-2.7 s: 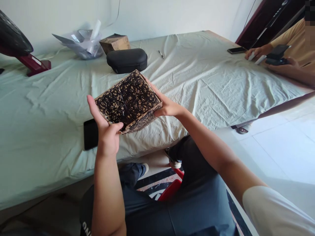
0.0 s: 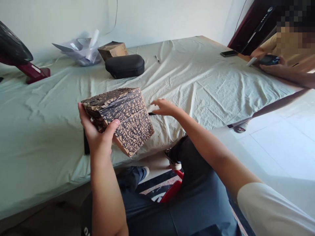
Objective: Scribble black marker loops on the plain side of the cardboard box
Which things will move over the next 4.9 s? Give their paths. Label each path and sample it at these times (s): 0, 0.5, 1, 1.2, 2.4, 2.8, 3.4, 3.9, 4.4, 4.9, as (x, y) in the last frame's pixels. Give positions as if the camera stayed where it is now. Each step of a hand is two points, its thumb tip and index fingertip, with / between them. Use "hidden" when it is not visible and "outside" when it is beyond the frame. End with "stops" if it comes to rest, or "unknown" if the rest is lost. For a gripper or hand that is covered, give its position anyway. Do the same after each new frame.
cardboard box with black scribbles: (121, 119) (124, 122) (125, 123) (129, 116) stops
black marker pen: (152, 114) (152, 114) (152, 114) (152, 114) (161, 106) (160, 84) (161, 107) (157, 103) (154, 101) (151, 103)
right hand: (151, 113)/(149, 106) (140, 102)/(134, 113) (141, 106)/(137, 105) (149, 111)/(147, 106) (164, 110)/(155, 101) (151, 91)/(155, 86) (142, 108)/(146, 105) (141, 104)/(143, 104) (137, 104)/(137, 104) (136, 104)/(135, 104)

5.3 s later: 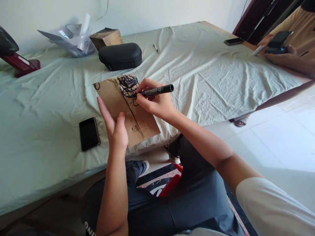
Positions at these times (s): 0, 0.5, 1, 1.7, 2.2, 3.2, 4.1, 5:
black marker pen: (155, 91) (156, 90) (149, 95) (173, 78) (163, 87) (162, 114) (159, 115) (159, 94)
black marker cap: (150, 104) (150, 104) (150, 104) (150, 104) (150, 104) (150, 104) (150, 105) (154, 87)
right hand: (137, 95)/(139, 96) (136, 91)/(139, 92) (133, 93)/(133, 93) (155, 62)/(154, 70) (159, 95)/(153, 86) (161, 117)/(159, 119) (147, 109)/(150, 104) (155, 91)/(155, 93)

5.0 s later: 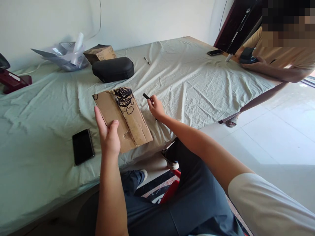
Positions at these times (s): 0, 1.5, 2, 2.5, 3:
black marker pen: (152, 102) (151, 106) (155, 101) (154, 108) (158, 109)
black marker cap: (146, 96) (145, 96) (154, 90) (150, 99) (147, 106)
right hand: (147, 100)/(148, 101) (147, 103)/(149, 102) (149, 91)/(153, 95) (147, 87)/(151, 101) (142, 104)/(148, 111)

